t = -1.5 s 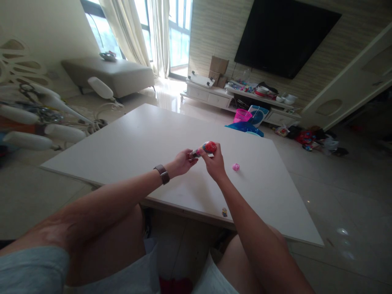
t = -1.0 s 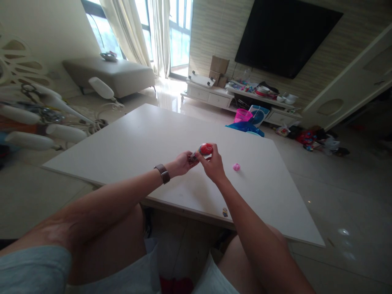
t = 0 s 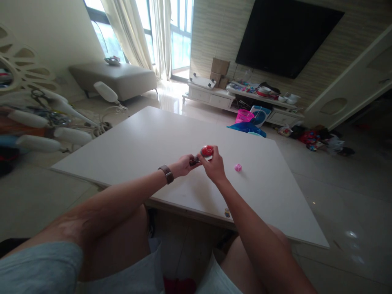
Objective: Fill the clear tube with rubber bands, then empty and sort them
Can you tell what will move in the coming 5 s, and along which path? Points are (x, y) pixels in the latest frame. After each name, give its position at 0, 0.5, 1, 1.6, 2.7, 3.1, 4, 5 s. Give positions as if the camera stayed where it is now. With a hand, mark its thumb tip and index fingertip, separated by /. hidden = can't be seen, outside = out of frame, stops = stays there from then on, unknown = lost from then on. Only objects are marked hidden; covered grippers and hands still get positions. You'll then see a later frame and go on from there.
clear tube with red end: (206, 153) (206, 153) (206, 153) (202, 150) (197, 148) (197, 147) (210, 151) (210, 151)
left hand: (195, 159)/(195, 155) (191, 153)/(191, 152) (188, 152)/(187, 148) (202, 160)/(202, 151) (201, 155)/(200, 150) (202, 154)/(200, 149) (199, 161)/(199, 148) (198, 155)/(197, 153)
right hand: (199, 155)/(205, 149) (200, 155)/(207, 151) (199, 156)/(205, 151) (199, 156)/(208, 145) (201, 154)/(208, 142) (202, 154)/(204, 145) (204, 151)/(209, 146) (208, 147)/(214, 147)

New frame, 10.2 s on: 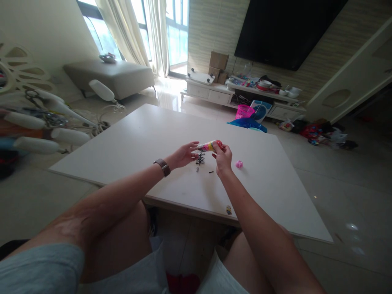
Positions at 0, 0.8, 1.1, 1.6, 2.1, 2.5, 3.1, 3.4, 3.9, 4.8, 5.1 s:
left hand: (197, 147)/(198, 143) (196, 143)/(197, 141) (198, 144)/(199, 143) (196, 144)/(200, 142) (195, 142)/(199, 141) (197, 144)/(198, 144) (196, 142)/(200, 141) (196, 142)/(197, 142) (193, 141)/(195, 142) stops

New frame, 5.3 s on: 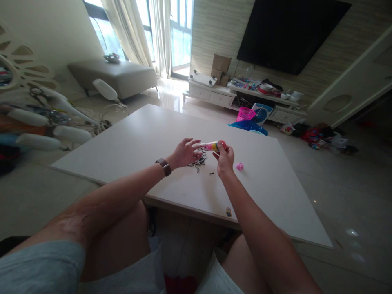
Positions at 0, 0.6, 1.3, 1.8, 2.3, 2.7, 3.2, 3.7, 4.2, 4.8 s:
clear tube with red end: (213, 147) (213, 147) (211, 148) (212, 148) (212, 148) (215, 147) (201, 143) (201, 144) (210, 150) (214, 149)
left hand: (194, 139)/(200, 141) (193, 140)/(198, 142) (194, 139)/(199, 142) (198, 142)/(205, 142) (198, 142)/(201, 144) (198, 147)/(197, 143) (205, 151)/(203, 146) (204, 152)/(201, 148) (206, 160)/(206, 148) (200, 151)/(197, 148)
right hand: (219, 141)/(222, 146) (220, 141)/(223, 146) (218, 142)/(221, 147) (218, 141)/(220, 148) (219, 141)/(221, 148) (219, 141)/(223, 144) (206, 146)/(216, 138) (206, 148)/(212, 138) (204, 147)/(211, 143) (218, 141)/(224, 143)

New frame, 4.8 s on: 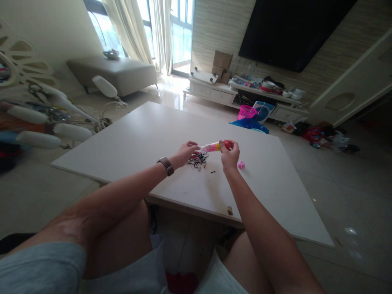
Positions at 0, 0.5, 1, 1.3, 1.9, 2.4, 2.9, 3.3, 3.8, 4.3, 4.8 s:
left hand: (201, 149)/(199, 146) (208, 149)/(207, 140) (202, 145)/(199, 142) (207, 147)/(208, 139) (201, 146)/(199, 143) (209, 150)/(209, 143) (202, 148)/(200, 144) (208, 151)/(210, 142) (203, 148)/(202, 145) (208, 150)/(209, 143) (202, 148)/(199, 145)

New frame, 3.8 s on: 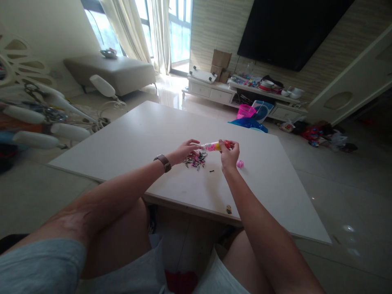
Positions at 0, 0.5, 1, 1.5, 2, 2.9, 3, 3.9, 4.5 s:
left hand: (202, 147)/(200, 144) (206, 149)/(207, 142) (201, 147)/(198, 144) (207, 149)/(208, 143) (202, 146)/(200, 143) (199, 154)/(200, 151) (199, 154)/(200, 151) (205, 148)/(206, 140) (201, 147)/(199, 144)
right hand: (220, 139)/(227, 142) (220, 139)/(226, 145) (220, 139)/(228, 144) (218, 139)/(224, 146) (218, 139)/(226, 144) (213, 142)/(222, 138) (213, 142)/(221, 138) (220, 138)/(227, 144) (219, 139)/(228, 142)

